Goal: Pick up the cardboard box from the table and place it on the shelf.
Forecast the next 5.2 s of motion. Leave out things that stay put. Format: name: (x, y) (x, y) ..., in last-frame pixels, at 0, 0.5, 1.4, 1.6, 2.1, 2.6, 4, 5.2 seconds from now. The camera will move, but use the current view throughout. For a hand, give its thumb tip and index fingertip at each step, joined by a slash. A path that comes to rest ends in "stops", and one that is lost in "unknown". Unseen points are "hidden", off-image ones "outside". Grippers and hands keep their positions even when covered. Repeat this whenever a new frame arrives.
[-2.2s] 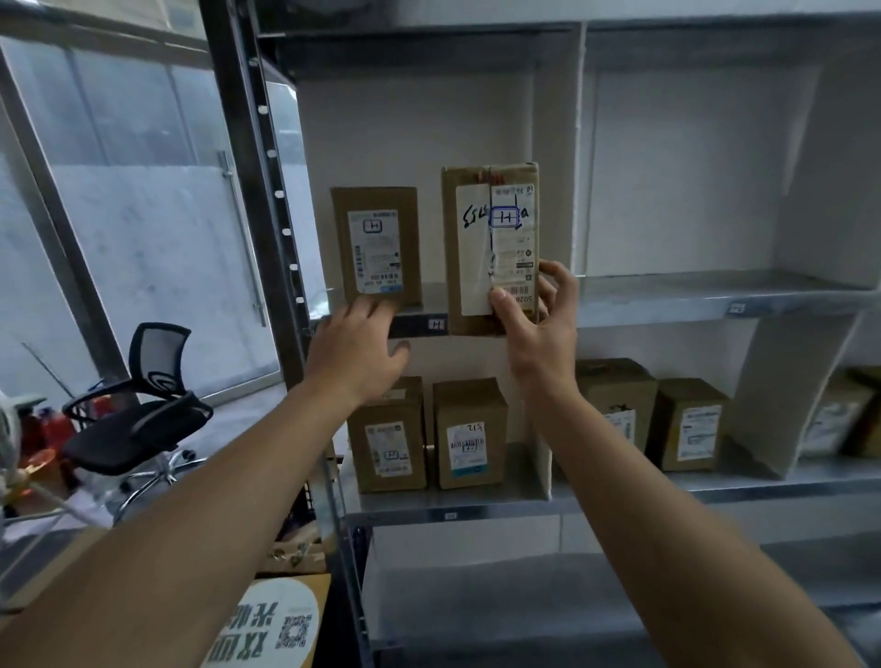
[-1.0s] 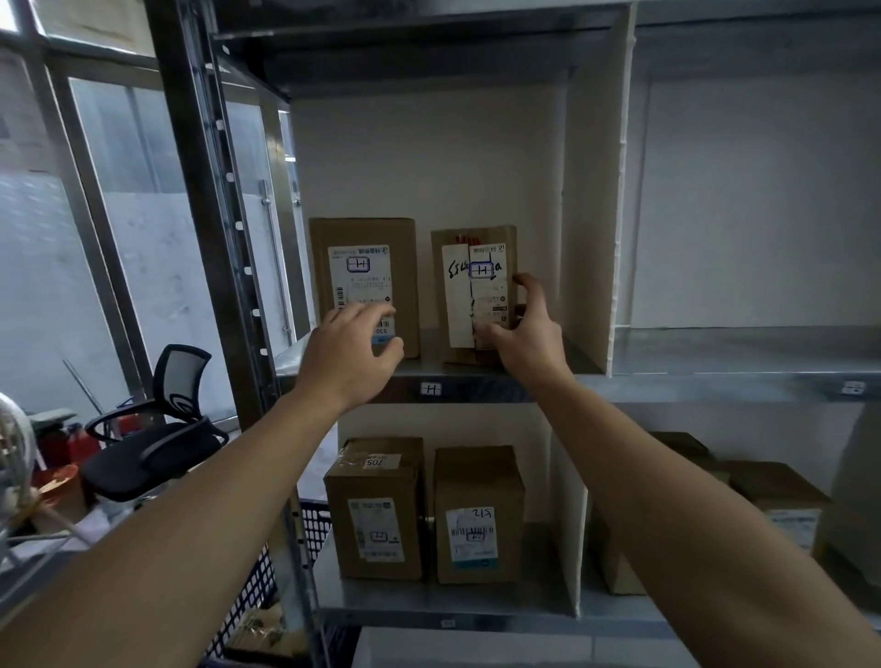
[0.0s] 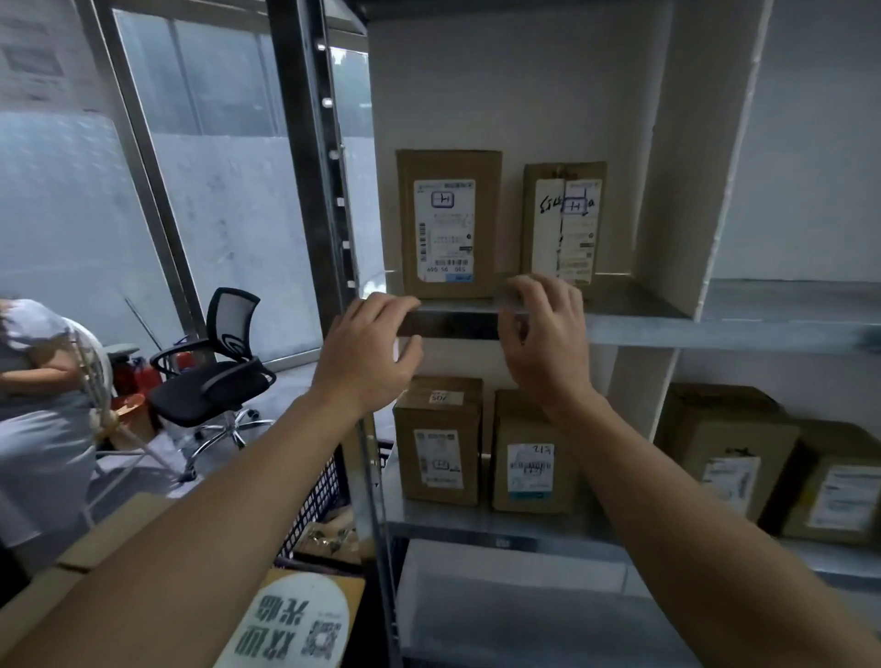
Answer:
cardboard box with yellow tape: (34, 606) (34, 606) (40, 628) (32, 639) outside (53, 666) outside (408, 566)
left hand: (416, 338)/(415, 304) (159, 548)/(159, 510) outside outside outside outside outside (310, 652)/(306, 601)
right hand: (503, 310)/(512, 282) (261, 527)/(268, 488) (101, 626)/(109, 610) (86, 642)/(91, 625) outside/(68, 663) (99, 632)/(92, 625) outside/(139, 619) (421, 601)/(471, 539)

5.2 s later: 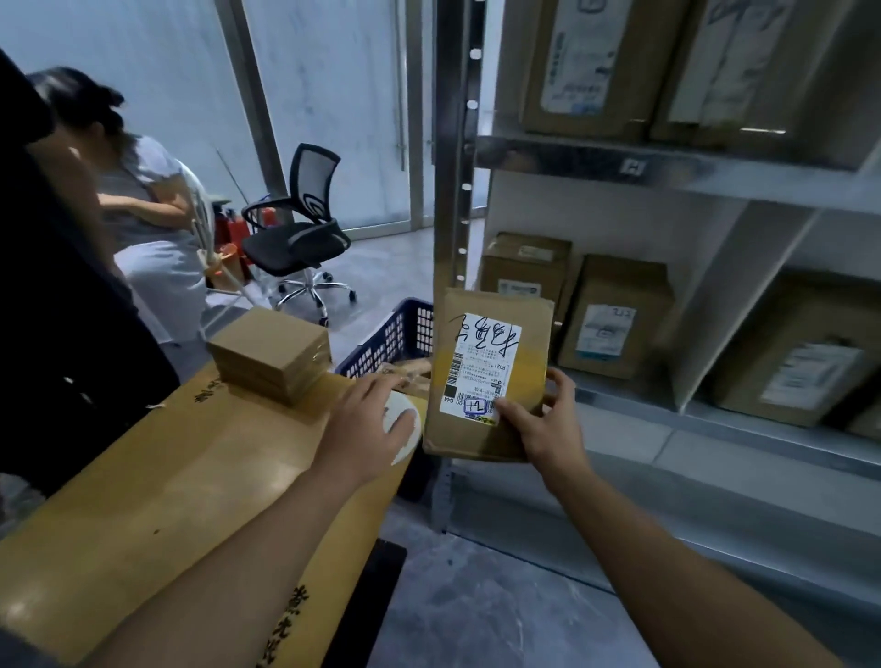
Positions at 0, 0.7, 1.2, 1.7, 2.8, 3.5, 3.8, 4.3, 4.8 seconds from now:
cardboard box with yellow tape: (489, 375) (826, 410) outside outside outside outside outside (812, 441) (687, 408)
left hand: (412, 410)/(406, 381) (679, 401)/(666, 364) (859, 410)/(844, 370) outside (842, 491)/(845, 459) outside outside (661, 475)/(637, 440) (552, 427)/(542, 399)
right hand: (497, 399)/(544, 366) (841, 447)/outside outside outside outside outside outside (840, 477)/(874, 431) (702, 437)/(745, 405)

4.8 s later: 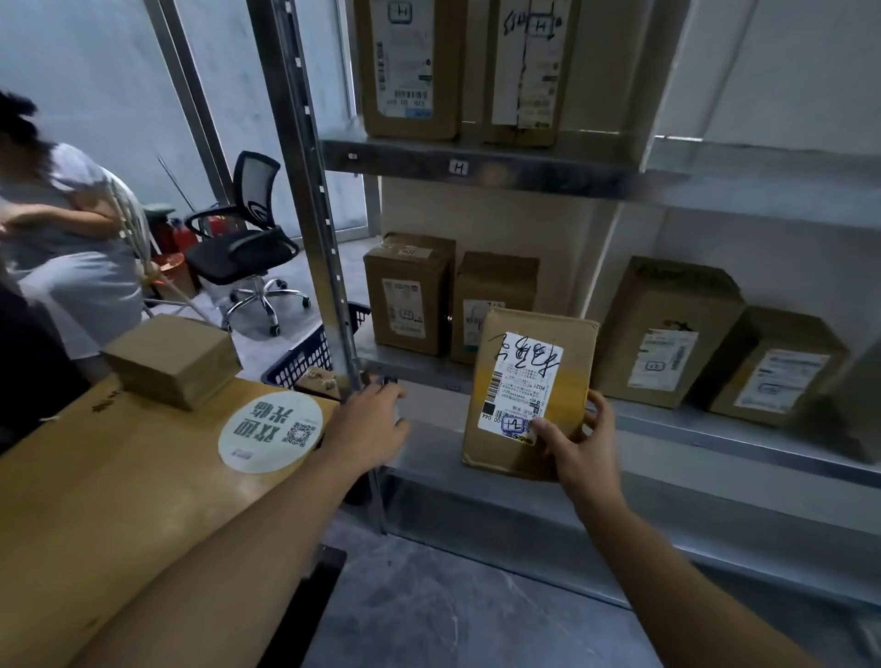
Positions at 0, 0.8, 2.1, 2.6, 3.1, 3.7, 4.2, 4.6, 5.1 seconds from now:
cardboard box with yellow tape: (530, 394) (583, 419) (820, 321) outside outside (829, 74) (772, 73) (752, 75) (738, 75)
left hand: (406, 417)/(403, 391) (466, 416)/(463, 389) (690, 340)/(689, 293) (713, 311)/(724, 254) (779, 192)/(794, 131) (762, 155)/(767, 105) (761, 155)/(764, 106) (744, 160)/(743, 111) (730, 165)/(728, 117)
right hand: (538, 420)/(583, 388) (589, 440)/(640, 417) outside outside outside outside outside (872, 86)/outside (861, 100)/outside

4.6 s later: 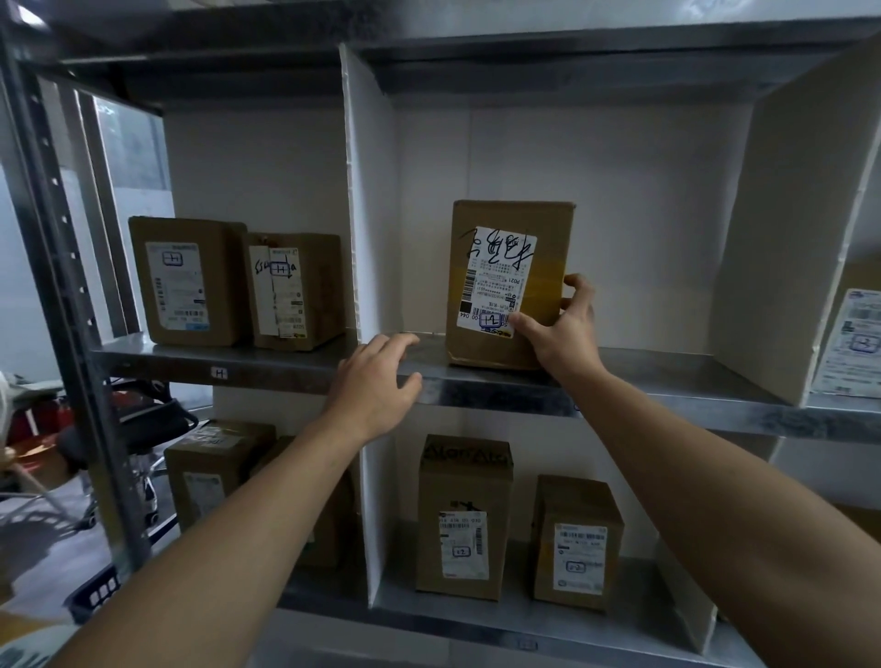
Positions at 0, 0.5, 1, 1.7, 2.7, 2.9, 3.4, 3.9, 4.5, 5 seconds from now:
left hand: (419, 369)/(417, 332) (409, 374)/(406, 337) (339, 445)/(342, 406) outside outside outside outside outside outside outside
right hand: (512, 312)/(563, 275) (510, 321)/(557, 285) (427, 416)/(437, 387) outside/(59, 634) outside outside outside outside outside outside

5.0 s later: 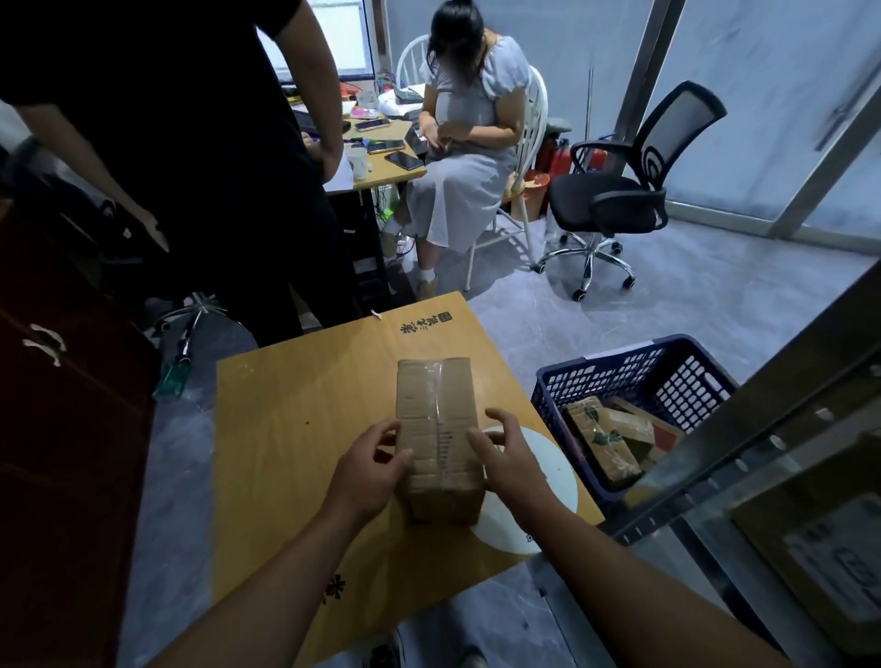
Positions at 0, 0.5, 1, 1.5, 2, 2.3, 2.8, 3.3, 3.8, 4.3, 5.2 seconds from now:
cardboard box marked 7786: (439, 435) (444, 434) (456, 443) (454, 442) (479, 403) (504, 431) outside hidden hidden hidden hidden
left hand: (409, 446)/(402, 418) (392, 457)/(386, 431) (421, 485)/(405, 440) (425, 491)/(402, 445) (420, 451)/(415, 399) (387, 465)/(398, 414) (511, 615)/(552, 555) unknown
right hand: (470, 425)/(479, 411) (484, 466)/(482, 439) (485, 473)/(505, 446) (460, 480)/(499, 446) (471, 450)/(532, 414) (480, 494)/(569, 462) outside unknown

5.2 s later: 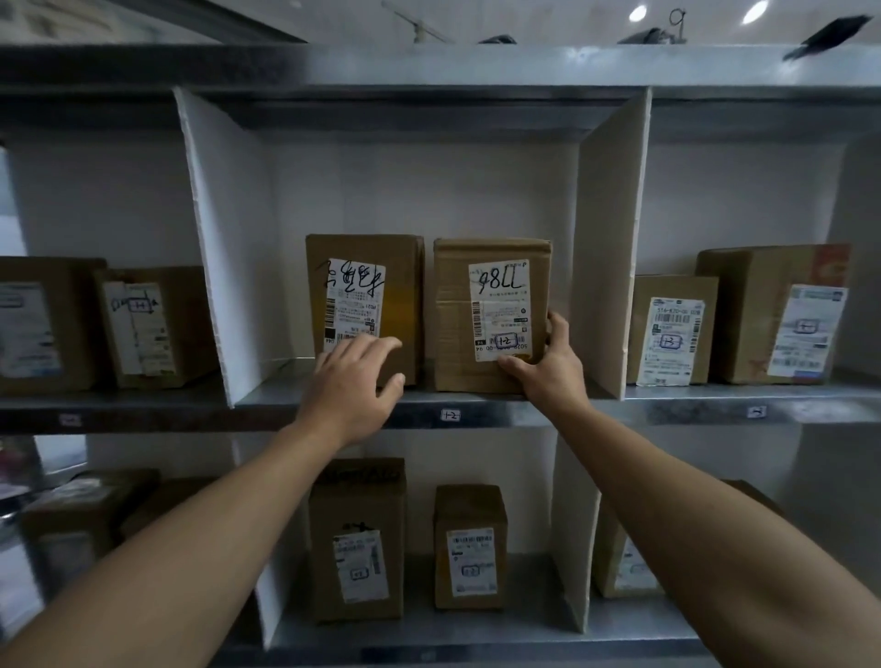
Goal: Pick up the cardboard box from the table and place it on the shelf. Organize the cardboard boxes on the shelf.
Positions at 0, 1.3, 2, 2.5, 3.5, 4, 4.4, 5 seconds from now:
cardboard box marked 7786: (491, 315) (352, 339) stops
cardboard box with white and blue label: (48, 325) (48, 325) (48, 325) (48, 325) (28, 321) (20, 320) stops
left hand: (404, 370)/(400, 337) (74, 470)/(75, 424) outside outside (2, 366)/outside (16, 378)/(25, 346) (88, 373)/(97, 333) (122, 363)/(125, 320)
right hand: (501, 357)/(542, 310) (181, 473)/(201, 435) outside (8, 373)/(39, 345) (37, 357)/(63, 320) (59, 378)/(83, 359) (124, 365)/(153, 336) (147, 355)/(166, 321)

